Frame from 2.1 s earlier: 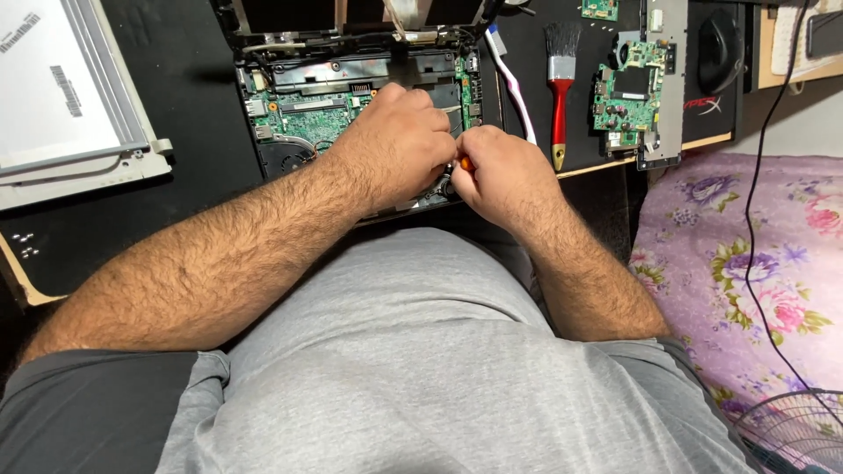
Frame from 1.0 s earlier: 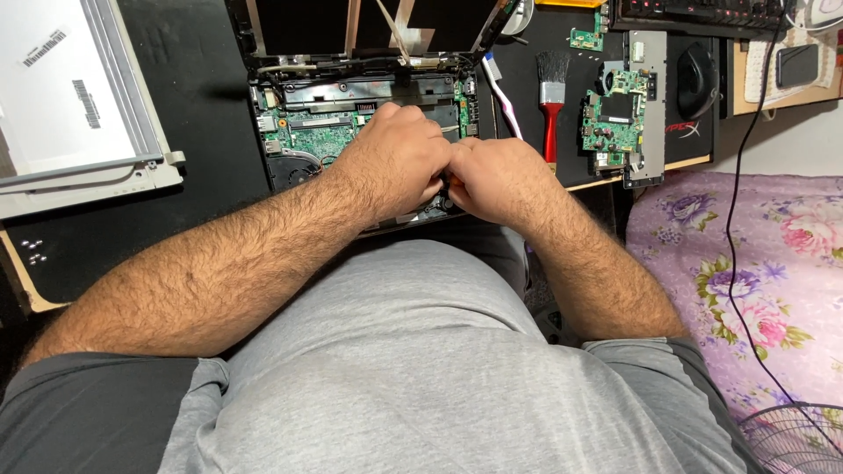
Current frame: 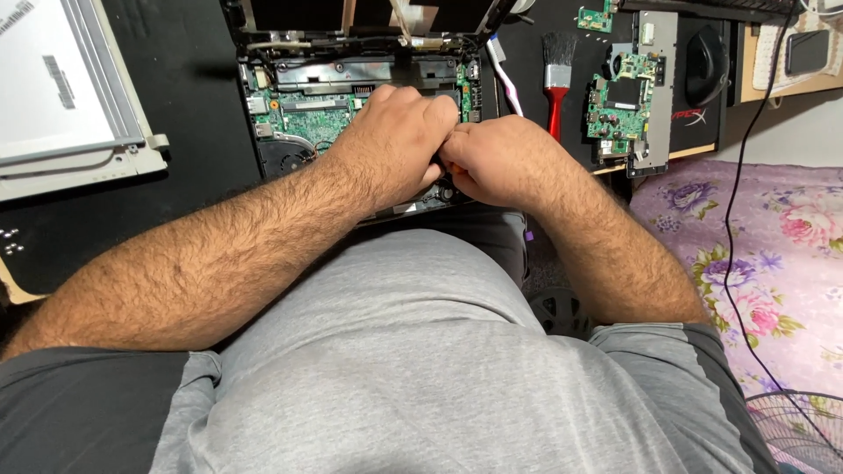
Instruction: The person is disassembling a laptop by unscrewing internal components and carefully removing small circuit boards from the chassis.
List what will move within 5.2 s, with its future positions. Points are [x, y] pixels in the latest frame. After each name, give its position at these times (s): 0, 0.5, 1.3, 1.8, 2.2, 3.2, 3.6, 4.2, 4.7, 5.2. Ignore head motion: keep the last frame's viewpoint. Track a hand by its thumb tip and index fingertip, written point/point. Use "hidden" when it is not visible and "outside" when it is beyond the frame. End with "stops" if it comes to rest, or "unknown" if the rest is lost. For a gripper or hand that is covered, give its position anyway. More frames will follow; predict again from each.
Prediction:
red and orange screwdriver: [454, 169] [489, 160] [470, 201] [467, 201] hidden hidden hidden hidden [573, 147] [546, 140]
left hand: [435, 174]/[437, 130] [438, 168]/[432, 145] [438, 162]/[427, 165] [432, 189]/[425, 180] [424, 200]/[423, 187] [426, 191]/[424, 174] [430, 178]/[431, 176] [426, 204]/[443, 189] [427, 173]/[436, 168] [432, 172]/[431, 167]
right hand: [455, 171]/[466, 168] [481, 167]/[464, 153] [447, 197]/[443, 185] [445, 199]/[440, 187] [441, 204]/[446, 195] [569, 250]/[573, 262] [554, 204]/[556, 210] [653, 281]/[645, 275] [571, 177]/[583, 146] [542, 155]/[571, 152]

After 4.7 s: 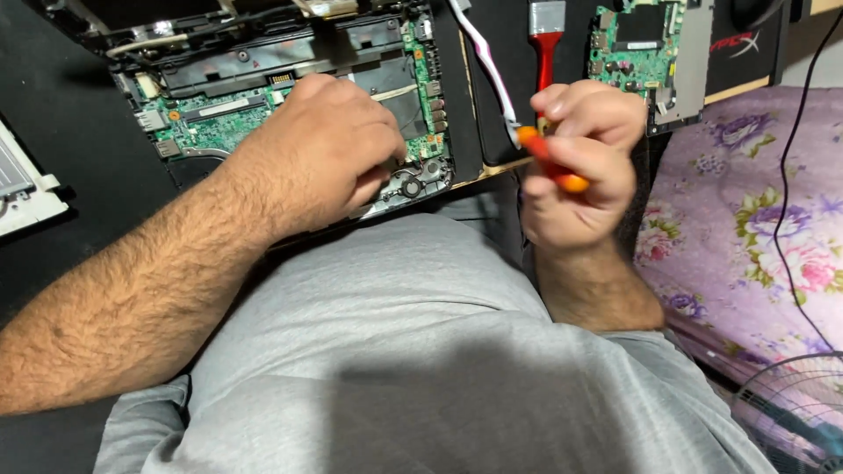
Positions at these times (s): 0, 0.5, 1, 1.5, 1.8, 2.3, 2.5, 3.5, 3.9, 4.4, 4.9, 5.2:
red and orange screwdriver: [537, 146] [516, 125] [514, 131] [514, 104] [519, 90] [519, 128] [501, 138] [451, 107] [448, 109] [458, 127] [440, 155] [465, 132]
left hand: [384, 168]/[394, 161] [390, 166]/[390, 159] [358, 141]/[351, 145] [364, 162]/[349, 144] [398, 180]/[383, 155] [400, 191]/[397, 160] [340, 181]/[333, 154] [364, 121]/[373, 76] [385, 109]/[367, 107] [389, 124]/[382, 114] [390, 130]/[368, 130] [398, 157]/[372, 107]
right hand: [537, 187]/[551, 144] [512, 145]/[552, 135] [518, 149]/[526, 126] [519, 125]/[519, 94] [524, 109]/[519, 82] [527, 147]/[516, 113] [511, 158]/[501, 123] [454, 118]/[451, 93] [465, 125]/[461, 94] [472, 141]/[467, 115] [432, 173]/[434, 138] [448, 162]/[470, 121]

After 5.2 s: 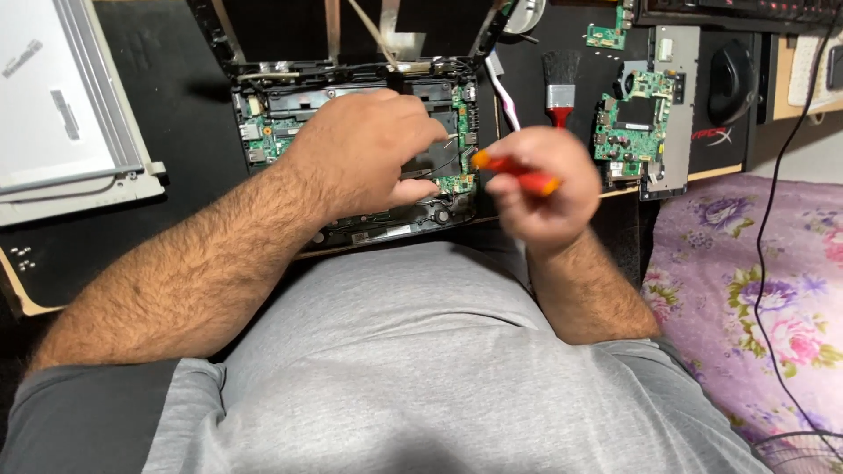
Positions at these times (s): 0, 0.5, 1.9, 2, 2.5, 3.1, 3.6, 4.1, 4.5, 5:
red and orange screwdriver: [502, 167] [504, 80] [476, 76] [472, 75] [480, 72] [484, 71] [485, 71] [481, 70] [469, 73] [490, 68]
left hand: [440, 184]/[425, 143] [428, 237]/[458, 148] [432, 233]/[443, 160] [432, 233]/[442, 159] [432, 230]/[446, 159] [430, 228]/[445, 160] [428, 229]/[444, 162] stops
right hand: [487, 188]/[506, 160] [497, 83]/[526, 49] [482, 89]/[494, 58] [497, 85]/[488, 53] [490, 69]/[503, 81] [495, 74]/[504, 73] [465, 71]/[500, 74] [494, 69]/[493, 58] [471, 74]/[479, 73] [476, 63]/[512, 59]

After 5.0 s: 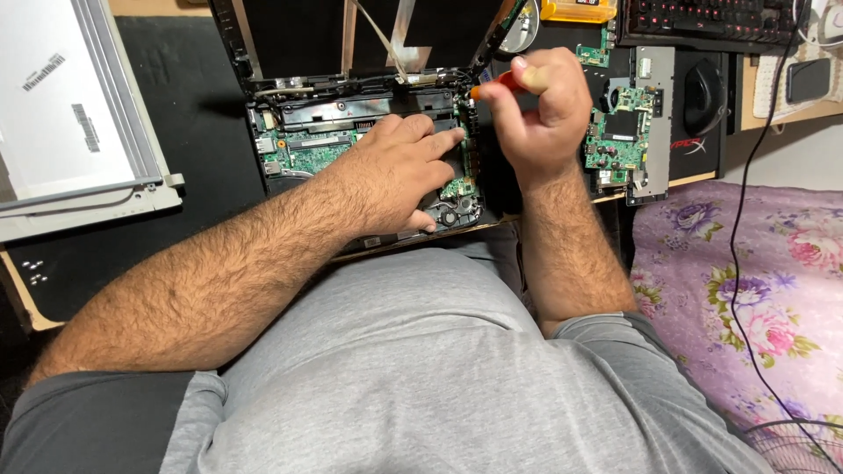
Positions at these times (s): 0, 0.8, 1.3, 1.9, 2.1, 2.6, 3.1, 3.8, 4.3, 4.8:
red and orange screwdriver: [495, 86] [495, 82] [489, 89] [494, 84] [484, 87] [490, 88] [567, 169] [522, 219] [479, 211] [413, 196]
left hand: [427, 233]/[445, 175] [426, 234]/[439, 180] [425, 231]/[441, 176] [425, 232]/[437, 180] [427, 232]/[439, 178] [426, 233]/[438, 179] [384, 235]/[382, 205] [330, 260]/[308, 259] [330, 259]/[299, 267] [351, 244]/[338, 238]
right hand: [483, 81]/[516, 78] [479, 87]/[510, 71] [493, 86]/[509, 87] [474, 77]/[509, 75] [489, 89]/[499, 79] [476, 85]/[515, 87] [570, 179]/[607, 183] [501, 214]/[512, 222] [456, 207]/[471, 211] [415, 203]/[409, 192]

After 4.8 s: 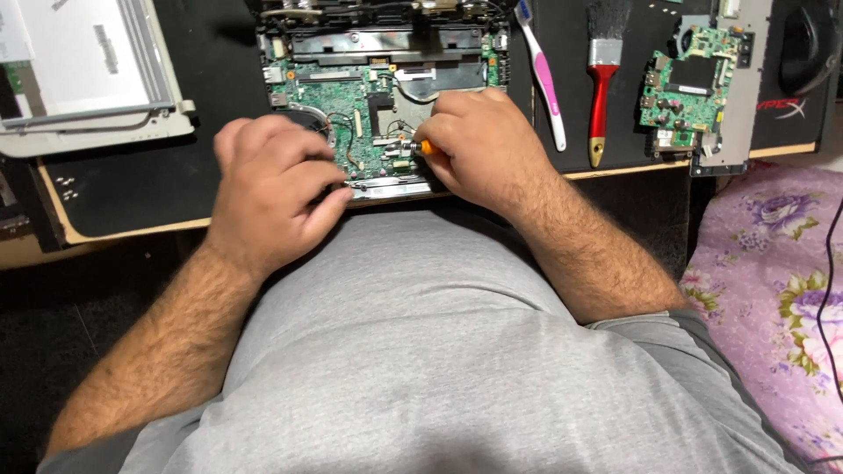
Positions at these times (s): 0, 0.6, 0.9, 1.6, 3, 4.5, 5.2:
red and orange screwdriver: [428, 147] [429, 147] [428, 144] [429, 149] [409, 154] [542, 170] [543, 166]
left hand: [352, 189]/[339, 181] [386, 160]/[378, 154] [390, 164]/[378, 153] [386, 157]/[384, 156] [381, 165]/[381, 161] [389, 99]/[380, 101] [370, 59]/[368, 64]
right hand: [430, 154]/[425, 142] [430, 160]/[419, 142] [427, 157]/[418, 139] [431, 158]/[414, 148] [415, 164]/[409, 155] [525, 174]/[516, 168] [526, 173]/[514, 163]

